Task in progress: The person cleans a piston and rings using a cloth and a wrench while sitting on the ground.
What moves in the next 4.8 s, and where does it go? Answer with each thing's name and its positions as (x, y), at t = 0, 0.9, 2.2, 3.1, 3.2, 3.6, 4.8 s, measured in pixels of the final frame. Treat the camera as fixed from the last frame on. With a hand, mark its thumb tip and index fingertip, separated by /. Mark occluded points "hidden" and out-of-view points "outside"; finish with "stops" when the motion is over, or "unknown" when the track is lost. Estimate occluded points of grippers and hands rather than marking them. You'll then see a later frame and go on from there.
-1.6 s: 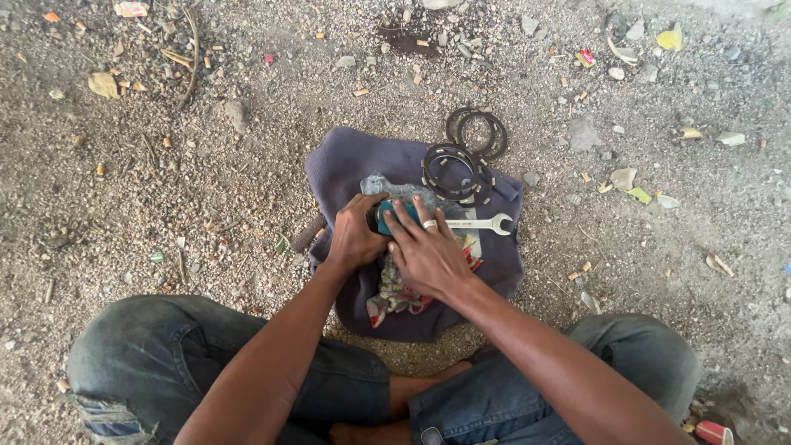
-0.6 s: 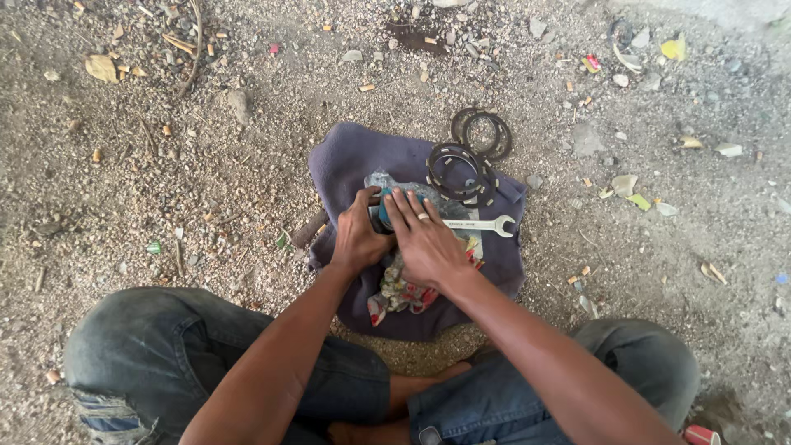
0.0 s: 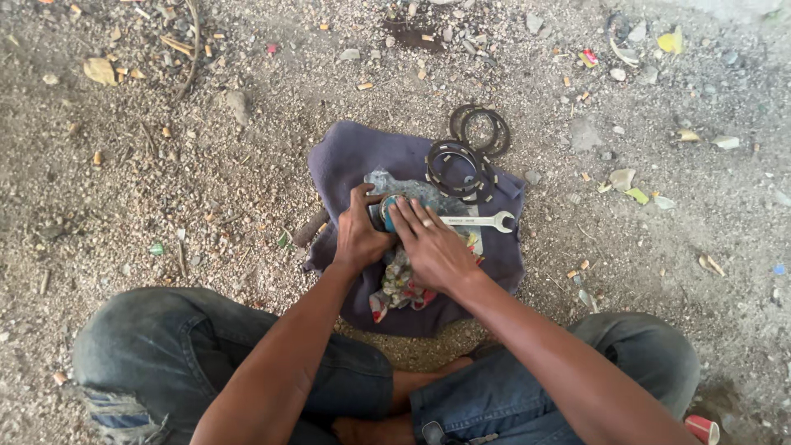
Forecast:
left hand: (400, 227)/(370, 182) (391, 222)/(371, 182) (393, 221)/(374, 185) (393, 224)/(376, 190) (394, 221)/(375, 191) (396, 221)/(377, 191) (398, 228)/(389, 192)
right hand: (419, 252)/(395, 200) (410, 250)/(388, 196) (417, 258)/(399, 208) (407, 232)/(394, 192) (411, 249)/(397, 204) stops

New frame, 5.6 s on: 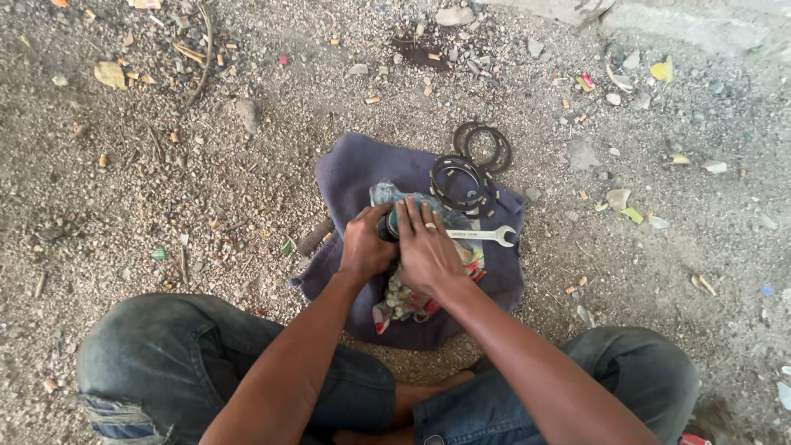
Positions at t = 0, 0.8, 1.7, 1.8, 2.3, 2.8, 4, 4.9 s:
blue abrasive cloth: (405, 218) (412, 199) (392, 212) (400, 227) (393, 209) (391, 233) (384, 221) (381, 228)
left hand: (393, 237)/(391, 200) (407, 247)/(392, 206) (404, 243)/(389, 208) (409, 242)/(390, 205) (402, 242)/(387, 210) (400, 239)/(389, 204) (391, 232)/(374, 198) (395, 226)/(376, 203)
right hand: (412, 264)/(406, 202) (426, 215)/(413, 198) (410, 226)/(404, 204) (412, 232)/(406, 210) (406, 225)/(403, 203) (409, 243)/(399, 219) (403, 237)/(395, 207) (399, 247)/(393, 216)

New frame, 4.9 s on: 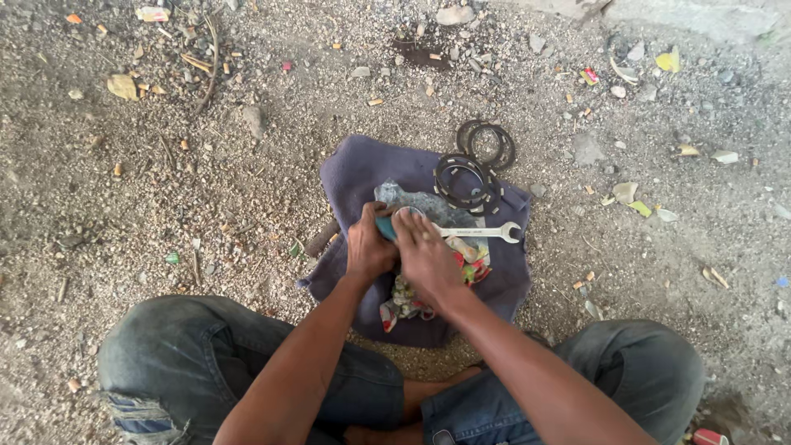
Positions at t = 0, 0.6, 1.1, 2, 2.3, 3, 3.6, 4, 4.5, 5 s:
blue abrasive cloth: (388, 227) (386, 214) (391, 232) (403, 203) (402, 205) (413, 214) (423, 221) (430, 225) (433, 232) (430, 213)
left hand: (401, 225)/(383, 203) (402, 227)/(381, 215) (406, 223)/(385, 206) (407, 232)/(385, 209) (409, 235)/(387, 210) (417, 244)/(385, 209) (414, 245)/(395, 207) stops
right hand: (405, 245)/(399, 215) (404, 238)/(399, 208) (409, 245)/(402, 218) (414, 227)/(407, 210) (412, 225)/(409, 209) (453, 233)/(445, 217) (408, 231)/(421, 211) (416, 219)/(433, 226) (415, 219)/(426, 228) (416, 210)/(424, 219)

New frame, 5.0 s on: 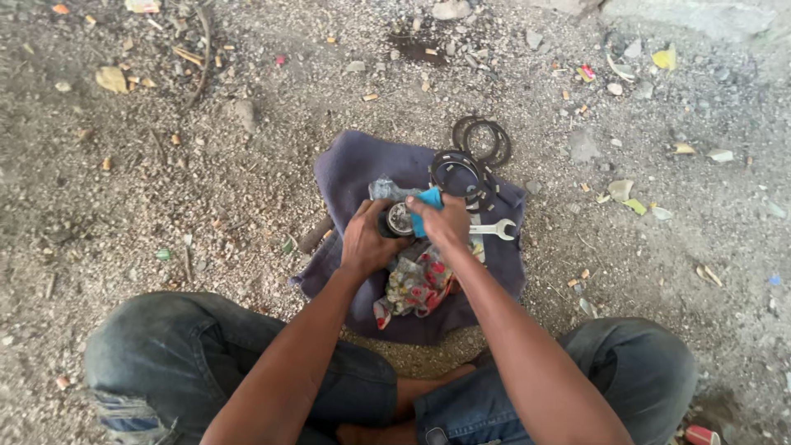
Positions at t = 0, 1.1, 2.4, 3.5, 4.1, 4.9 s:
blue abrasive cloth: (425, 208) (426, 213) (420, 200) (416, 198) (422, 217) (406, 198)
right hand: (410, 205)/(419, 214) (406, 209)/(432, 217) (404, 199)/(424, 205) (398, 195)/(423, 202) (400, 209)/(419, 211) (388, 200)/(420, 206)

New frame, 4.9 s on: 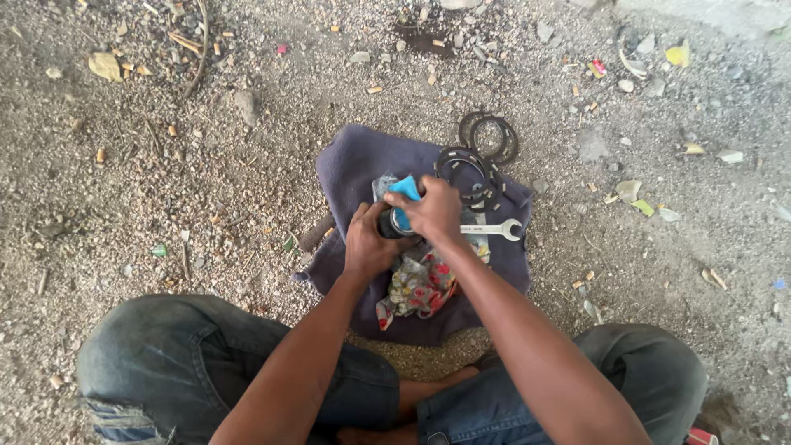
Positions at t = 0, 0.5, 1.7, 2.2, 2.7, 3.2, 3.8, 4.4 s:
blue abrasive cloth: (405, 198) (405, 217) (412, 223) (397, 211) (412, 222) (409, 213) (407, 219) (403, 212)
left hand: (412, 244)/(390, 208) (401, 233)/(390, 203) (410, 240)/(392, 204) (396, 232)/(388, 211) (406, 240)/(393, 204) (410, 237)/(388, 204) (405, 234)/(388, 202) (404, 240)/(388, 206)
right hand: (387, 200)/(419, 206) (386, 220)/(419, 220) (394, 229)/(421, 220) (380, 216)/(413, 212) (391, 228)/(421, 219) (396, 218)/(428, 219) stops

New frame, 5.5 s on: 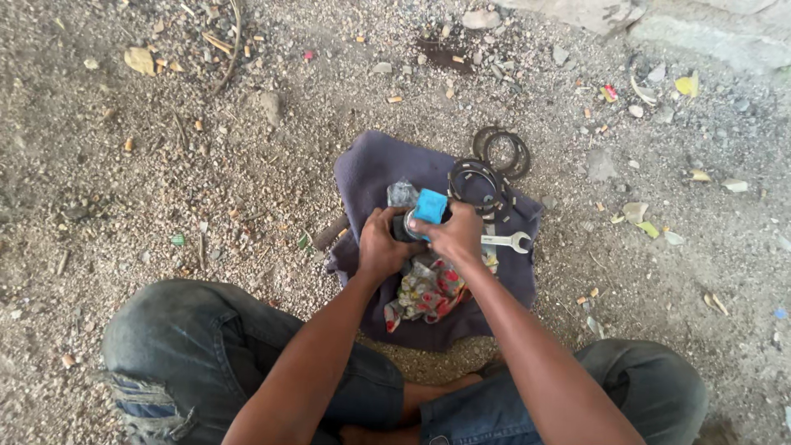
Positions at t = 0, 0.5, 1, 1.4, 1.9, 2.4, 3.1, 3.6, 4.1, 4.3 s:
right hand: (411, 223)/(427, 214) (410, 225)/(428, 210) (408, 220)/(432, 206) (412, 225)/(438, 206) (413, 217)/(439, 203) (416, 226)/(440, 205) (407, 228)/(432, 212) (406, 220)/(431, 204) (405, 231)/(434, 213) (409, 228)/(440, 206)

